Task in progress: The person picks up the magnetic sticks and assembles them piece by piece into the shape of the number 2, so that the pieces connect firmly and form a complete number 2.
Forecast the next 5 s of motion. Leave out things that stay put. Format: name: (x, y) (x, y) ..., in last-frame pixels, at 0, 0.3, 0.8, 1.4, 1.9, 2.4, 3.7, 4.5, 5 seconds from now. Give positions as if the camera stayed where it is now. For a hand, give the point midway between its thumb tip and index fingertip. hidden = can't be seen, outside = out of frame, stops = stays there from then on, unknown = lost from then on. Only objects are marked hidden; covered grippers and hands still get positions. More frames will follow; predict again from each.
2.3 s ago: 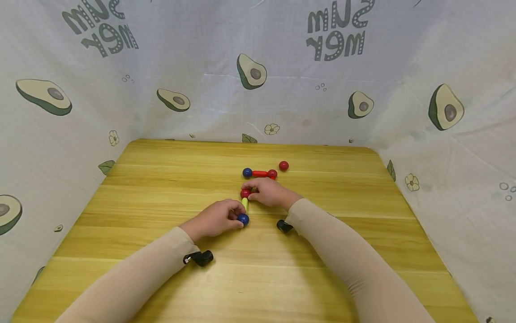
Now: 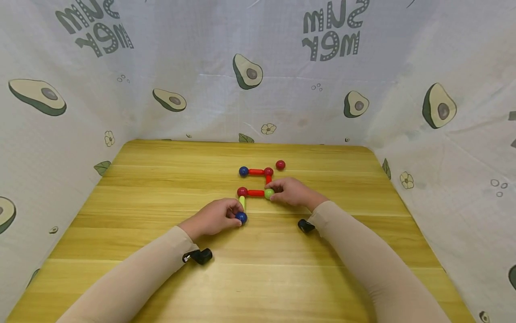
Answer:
yellow-green magnetic stick: hidden hidden hidden (204, 227) (204, 225) (203, 225) (237, 205) (256, 208) (256, 211)
left hand: (251, 221) (250, 217) (249, 213) (222, 220) (215, 228) (215, 228) (247, 208) (265, 210) (268, 215)

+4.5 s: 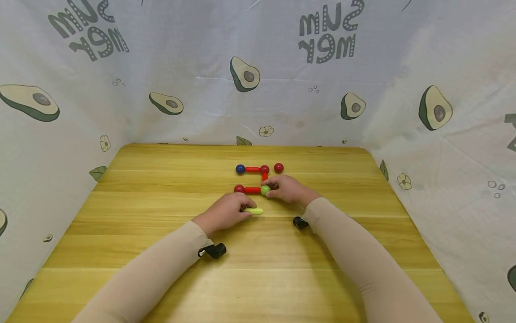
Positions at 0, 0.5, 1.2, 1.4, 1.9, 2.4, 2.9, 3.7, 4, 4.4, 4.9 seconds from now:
right hand: (272, 191) (273, 191) (272, 191) (272, 191) (272, 191) (272, 191) (274, 187) (288, 165) (288, 167) (289, 169) (290, 174)

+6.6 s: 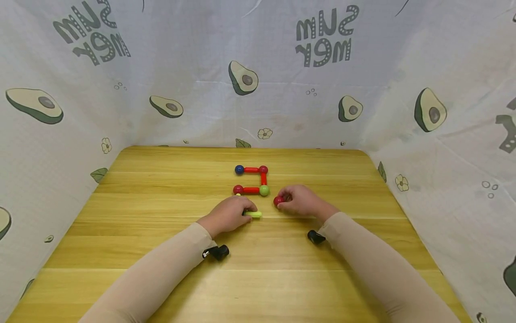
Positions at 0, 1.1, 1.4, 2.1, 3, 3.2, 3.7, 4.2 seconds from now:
red magnetic ball: (278, 201) (269, 211) stops
right hand: (287, 205) (278, 214) stops

